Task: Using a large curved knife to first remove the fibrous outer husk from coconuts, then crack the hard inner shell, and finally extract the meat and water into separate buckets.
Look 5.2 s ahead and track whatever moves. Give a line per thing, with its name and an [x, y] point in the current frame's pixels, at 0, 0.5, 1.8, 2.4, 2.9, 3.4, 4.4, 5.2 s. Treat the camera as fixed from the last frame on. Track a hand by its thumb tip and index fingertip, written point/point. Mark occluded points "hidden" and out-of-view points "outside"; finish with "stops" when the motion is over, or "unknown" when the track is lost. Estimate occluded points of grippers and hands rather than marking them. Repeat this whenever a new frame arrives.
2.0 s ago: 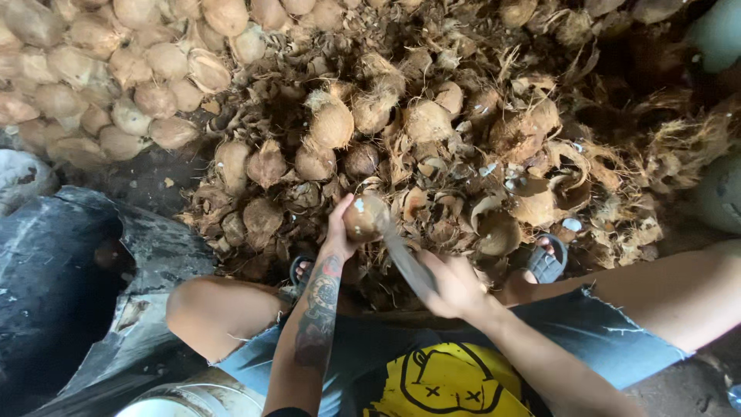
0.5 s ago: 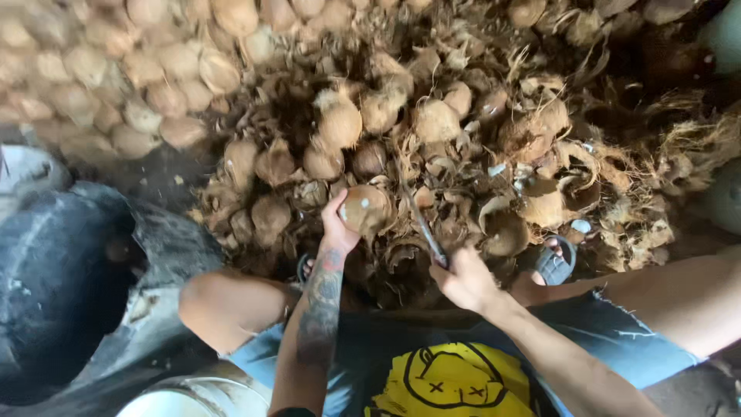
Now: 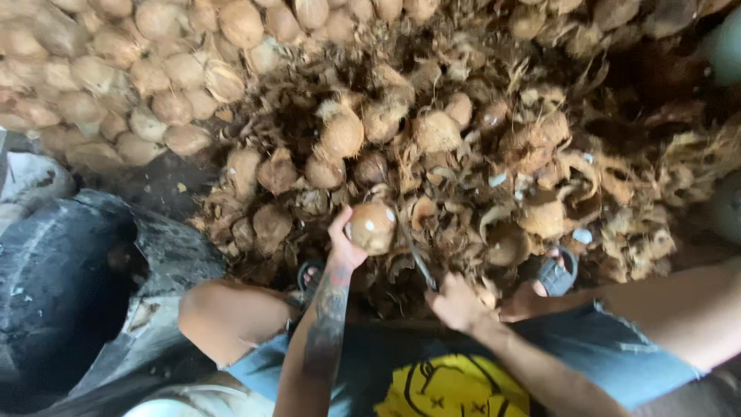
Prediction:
large curved knife: [417, 255] [549, 353] [454, 259] [430, 264] [435, 232] [404, 249] [446, 228] [392, 265]
left hand: [353, 209]/[366, 208] [365, 215]/[375, 216] [358, 208]/[373, 214] [357, 207]/[367, 211] [336, 215]/[362, 203] [351, 208]/[363, 209] [348, 212]/[371, 210] [355, 215]/[365, 214]
right hand: [424, 304]/[434, 315] [453, 303]/[455, 310] [433, 292]/[435, 302] [425, 303]/[431, 301] [418, 301]/[428, 304] [423, 298]/[424, 293] [441, 292]/[443, 300] [428, 306]/[437, 308]

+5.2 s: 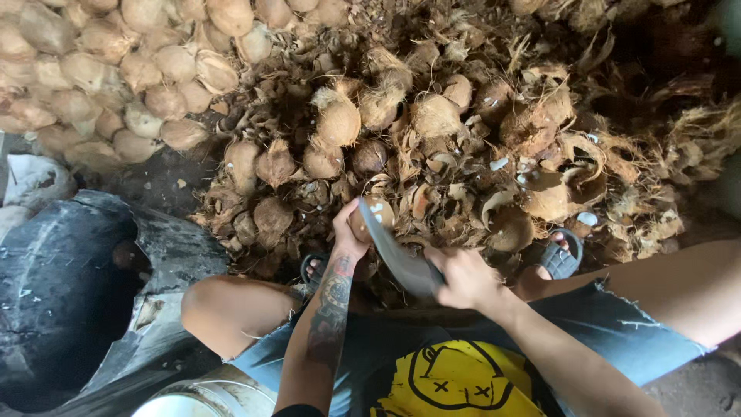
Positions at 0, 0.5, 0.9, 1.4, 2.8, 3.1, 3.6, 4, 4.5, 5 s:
large curved knife: [396, 255] [432, 247] [420, 246] [420, 238] [419, 224] [440, 237] [408, 286] [428, 204] [459, 164] [442, 184]
smooth coconut with white patches: [373, 218] [375, 239] [364, 216] [371, 215] [365, 209] [369, 218] [368, 220] [366, 218] [373, 227] [382, 222]
left hand: [357, 205]/[367, 204] [357, 220]/[373, 220] [344, 202]/[357, 201] [346, 199]/[361, 197] [353, 196]/[365, 196] [359, 194]/[371, 194] [351, 203]/[370, 206] [347, 201]/[364, 202] [359, 207]/[376, 211] [368, 198]/[377, 197]
right hand: [433, 294]/[443, 296] [441, 300]/[447, 306] [430, 290]/[439, 287] [430, 287]/[442, 290] [442, 274]/[454, 277] [448, 274]/[459, 294] [434, 288]/[442, 279] [435, 258]/[443, 251] [448, 202]/[469, 194] [383, 198]/[398, 189]

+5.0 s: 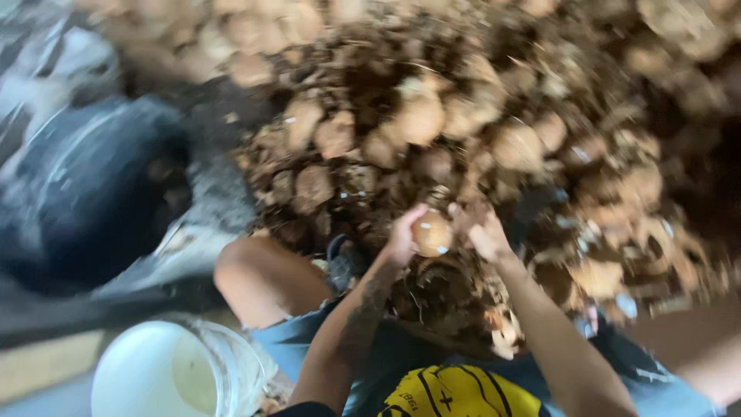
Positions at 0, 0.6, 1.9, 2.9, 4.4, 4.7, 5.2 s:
large curved knife: [530, 211] [530, 211] [530, 211] [530, 211] [528, 219] [524, 210] [593, 198]
smooth coconut with white patches: [431, 234] [339, 186] hidden hidden hidden hidden hidden
fibrous brown coconut: [313, 185] [313, 185] [313, 185] [313, 185] [324, 189] [343, 176] [411, 172]
left hand: [427, 205]/[433, 207] [233, 179]/[224, 167] [155, 232]/[154, 238] [147, 229]/[150, 234] [342, 206]/[322, 181] [361, 166]/[330, 147] [398, 145]/[408, 150]
right hand: [445, 212]/[458, 207] [329, 181]/[347, 166] [199, 197]/[179, 203] [412, 154]/[411, 151] [500, 263]/[533, 259] [512, 255]/[517, 255] [530, 259]/[527, 265]

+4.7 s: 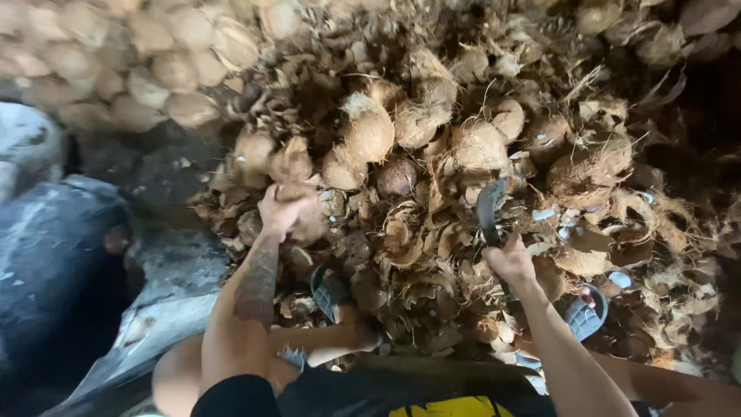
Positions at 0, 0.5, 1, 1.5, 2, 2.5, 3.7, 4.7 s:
large curved knife: [489, 214] [535, 233] [452, 285] [448, 282] [488, 333] outside [539, 272] [619, 244]
fibrous brown coconut: [301, 212] [364, 215] [404, 252] [404, 250] [408, 251] [412, 257] [448, 297] [461, 308]
tuft of coconut husk: hidden hidden hidden hidden hidden hidden [493, 276] [515, 285]
left hand: [316, 199]/[281, 184] [339, 184]/[355, 180] [391, 219]/[398, 218] [386, 226]/[393, 225] [385, 223]/[404, 227] [394, 226]/[406, 229] [435, 268]/[443, 249] [473, 317]/[499, 271]
right hand: [487, 260]/[492, 257] [492, 292]/[489, 300] [445, 328]/[452, 357] [443, 331]/[450, 342] [478, 343]/[477, 347] [488, 393]/[496, 393] [477, 300]/[486, 275] [501, 281]/[521, 261]

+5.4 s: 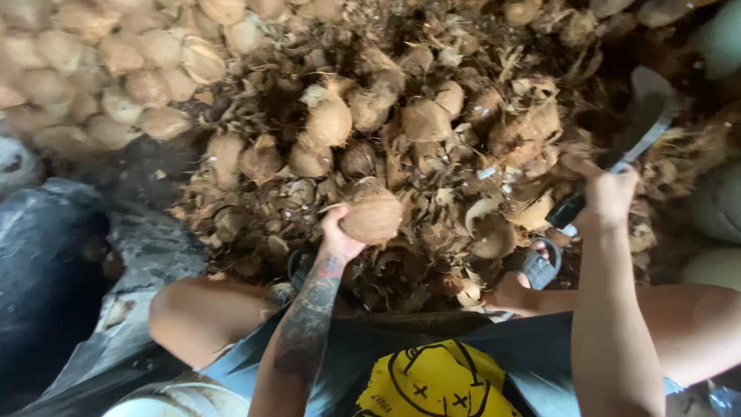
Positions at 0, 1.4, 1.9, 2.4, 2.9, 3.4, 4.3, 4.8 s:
large curved knife: [634, 133] [490, 263] [489, 317] [416, 259] [412, 239] [408, 236] [416, 233] [433, 237]
fibrous brown coconut: [370, 213] [357, 217] [362, 217] [366, 219] [362, 211] [362, 212] [360, 214] [331, 206]
left hand: [345, 212]/[371, 202] [331, 207]/[350, 204] [340, 205]/[355, 202] [342, 203]/[357, 202] [338, 198]/[353, 198] [338, 198]/[355, 198] [331, 204]/[352, 200] [285, 195]/[315, 182]
right hand: [565, 162]/[577, 154] [423, 297]/[424, 298] [416, 311]/[425, 311] [413, 304]/[413, 308] [419, 285]/[422, 286] [416, 288]/[419, 283] [410, 292]/[409, 290] [417, 305]/[429, 324]

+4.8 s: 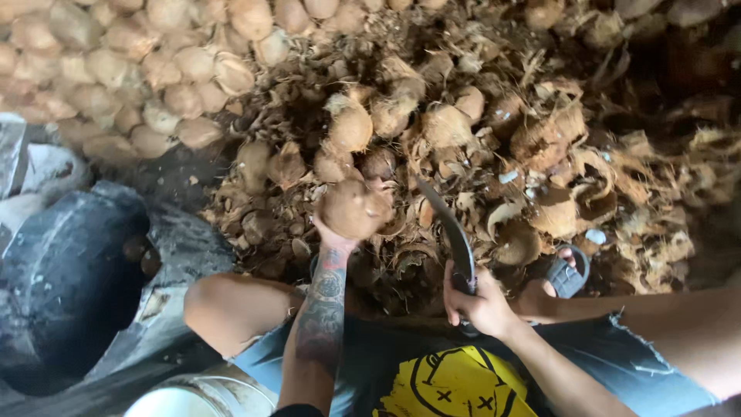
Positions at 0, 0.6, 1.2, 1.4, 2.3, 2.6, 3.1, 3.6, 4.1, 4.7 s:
large curved knife: [454, 237] [414, 252] [426, 244] [490, 281] [431, 244] [418, 280] [435, 303] [449, 299] [445, 310] [419, 234]
fibrous brown coconut: [353, 208] [386, 227] [382, 222] stops
left hand: [310, 197]/[339, 186] [371, 205]/[376, 209] [361, 208]/[376, 203] [362, 210]/[374, 207] [362, 210]/[378, 209] [359, 204]/[378, 205] [359, 205]/[379, 206] [359, 203]/[379, 204] [361, 205]/[383, 208] [362, 209]/[385, 207]
right hand: [438, 305]/[450, 324] [424, 309]/[433, 308] [431, 301]/[445, 322] [444, 299]/[445, 306] [446, 300]/[452, 299] [433, 302]/[438, 300] [432, 297]/[439, 299] [440, 298]/[438, 295] [438, 314]/[440, 303] [428, 298]/[430, 301]

